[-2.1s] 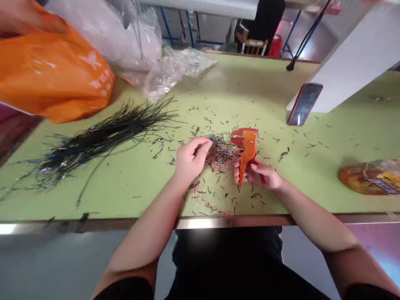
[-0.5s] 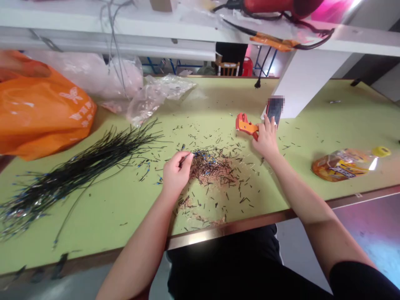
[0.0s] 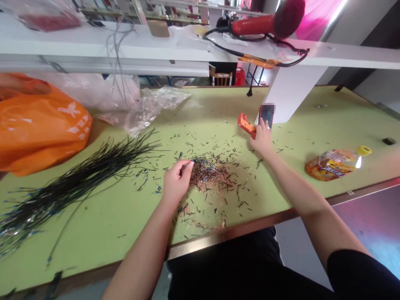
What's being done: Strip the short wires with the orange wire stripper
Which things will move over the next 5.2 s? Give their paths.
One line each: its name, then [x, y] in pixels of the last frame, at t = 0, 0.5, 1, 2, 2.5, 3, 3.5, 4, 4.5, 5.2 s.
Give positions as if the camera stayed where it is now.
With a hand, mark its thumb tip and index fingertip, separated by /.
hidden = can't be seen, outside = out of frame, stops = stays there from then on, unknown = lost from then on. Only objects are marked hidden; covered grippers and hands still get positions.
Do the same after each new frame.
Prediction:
orange wire stripper: [248, 127] [232, 155] [229, 164] [222, 174] [234, 162] [230, 163] [222, 172] [221, 172] [268, 147] [232, 163]
short black wire: [196, 160] [193, 158] [197, 160] [203, 168] [190, 162] [196, 165] [205, 166] [204, 166] [151, 159] [201, 164]
left hand: [193, 164]/[192, 165] [183, 162]/[184, 163] [190, 164]/[191, 165] [199, 169]/[203, 167] [184, 162]/[189, 164] [192, 165]/[198, 170] [200, 168]/[201, 172] [196, 169]/[200, 171] [151, 158]/[160, 161] [198, 166]/[201, 165]
right hand: [253, 138]/[251, 130] [231, 170]/[225, 170] [231, 179]/[224, 184] [220, 183]/[223, 197] [237, 172]/[241, 183] [232, 171]/[222, 181] [229, 177]/[223, 194] [224, 182]/[224, 196] [265, 155]/[263, 160] [228, 180]/[219, 178]

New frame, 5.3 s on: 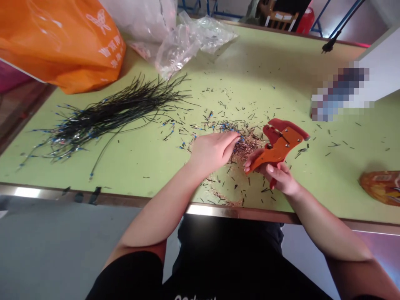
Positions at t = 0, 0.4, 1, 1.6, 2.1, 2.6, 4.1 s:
orange wire stripper: [280, 148] [267, 149] [269, 147] [270, 147] [272, 144] [271, 145] [263, 152]
short black wire: [241, 135] [252, 148] [255, 150] [257, 152] [253, 149] [243, 136] [240, 139]
left hand: [237, 139]/[237, 139] [245, 150]/[245, 152] [248, 153]/[247, 157] [249, 156]/[250, 158] [246, 151]/[246, 156] [235, 139]/[237, 143] [232, 142]/[233, 144]
right hand: [266, 166]/[251, 159] [259, 163]/[246, 166] [260, 164]/[247, 157] [259, 164]/[252, 166] [268, 158]/[252, 163] [279, 154]/[258, 169] [256, 164]/[257, 179]

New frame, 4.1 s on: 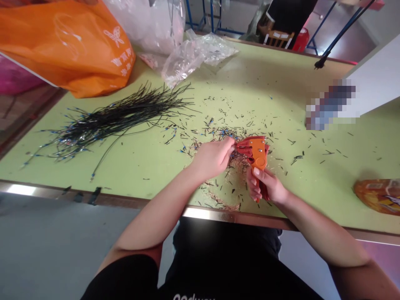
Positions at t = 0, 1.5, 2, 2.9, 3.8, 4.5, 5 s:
orange wire stripper: [259, 157] [272, 153] [268, 153] [270, 152] [261, 156] stops
short black wire: [238, 144] [248, 149] [252, 156] [253, 157] [243, 145] [240, 148] [239, 144]
left hand: [230, 147]/[231, 149] [241, 152]/[243, 153] [246, 158]/[247, 160] [247, 160]/[249, 162] [233, 148]/[236, 146] [233, 147]/[232, 147] [231, 146]/[233, 146]
right hand: [252, 168]/[254, 183] [269, 166]/[248, 167] [264, 165]/[248, 161] [262, 163]/[254, 176] [270, 165]/[254, 182] [266, 166]/[254, 184] [254, 169]/[256, 184]

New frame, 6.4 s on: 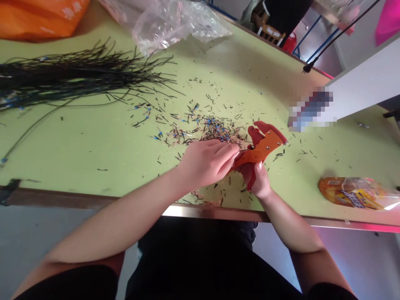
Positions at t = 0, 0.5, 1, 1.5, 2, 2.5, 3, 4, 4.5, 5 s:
orange wire stripper: [262, 149] [264, 149] [262, 149] [261, 144] [255, 153] [253, 152] [251, 154] [258, 150] stops
short black wire: [242, 150] [244, 152] [243, 154] [234, 138] [233, 139] [233, 138] [232, 140] [234, 141] [241, 149] [243, 151]
left hand: [233, 152]/[234, 156] [236, 158]/[240, 160] [236, 159]/[240, 161] [224, 141]/[230, 143] [224, 140]/[226, 139] [225, 141]/[225, 141] [225, 141]/[224, 142] [228, 143]/[228, 143] [235, 152]/[235, 153] [237, 154]/[236, 155]
right hand: [257, 160]/[238, 156] [261, 160]/[241, 157] [254, 161]/[240, 171] [255, 153]/[239, 152] [248, 164]/[231, 166] [247, 164]/[231, 169] [242, 160]/[240, 179] [253, 159]/[235, 161] [256, 155]/[237, 161] [254, 154]/[239, 169]

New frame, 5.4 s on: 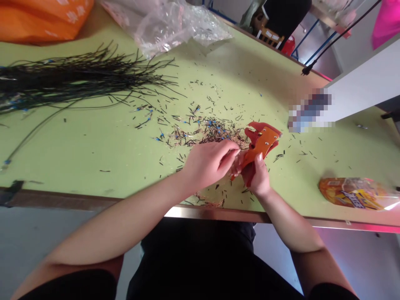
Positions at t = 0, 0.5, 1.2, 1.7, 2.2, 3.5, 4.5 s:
orange wire stripper: [261, 146] [251, 154] [248, 155] [249, 153] [321, 142] [256, 151] [249, 154]
short black wire: [241, 149] [234, 139] [231, 140] [229, 137] [200, 111] [244, 154] [233, 138]
left hand: [234, 151]/[235, 152] [229, 137]/[227, 139] [223, 140]/[223, 138] [223, 139]/[222, 143] [198, 106]/[198, 115] [239, 156]/[237, 160] [225, 140]/[226, 139]
right hand: [259, 151]/[242, 165] [258, 159]/[236, 177] [253, 158]/[234, 175] [247, 157]/[241, 177] [319, 143]/[307, 146] [251, 157]/[236, 159] [259, 157]/[231, 175]

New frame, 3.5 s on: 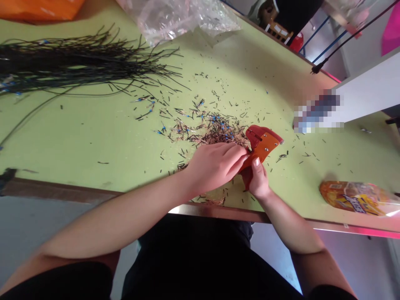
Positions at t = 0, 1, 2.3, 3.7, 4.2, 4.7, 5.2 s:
orange wire stripper: [261, 150] [254, 153] [261, 158] [260, 148] [258, 152] [262, 154] [264, 152]
short black wire: [249, 153] [238, 135] [234, 138] [227, 129] [246, 151] [250, 156] [250, 157]
left hand: [244, 155]/[241, 159] [230, 137]/[231, 136] [223, 137]/[229, 140] [220, 124]/[221, 122] [237, 151]/[241, 150] [238, 160]/[247, 161] [241, 161]/[248, 163]
right hand: [255, 157]/[239, 157] [264, 157]/[234, 174] [256, 174]/[244, 183] [252, 158]/[237, 163] [249, 160]/[234, 156] [250, 162]/[241, 158] [248, 160]/[241, 165]

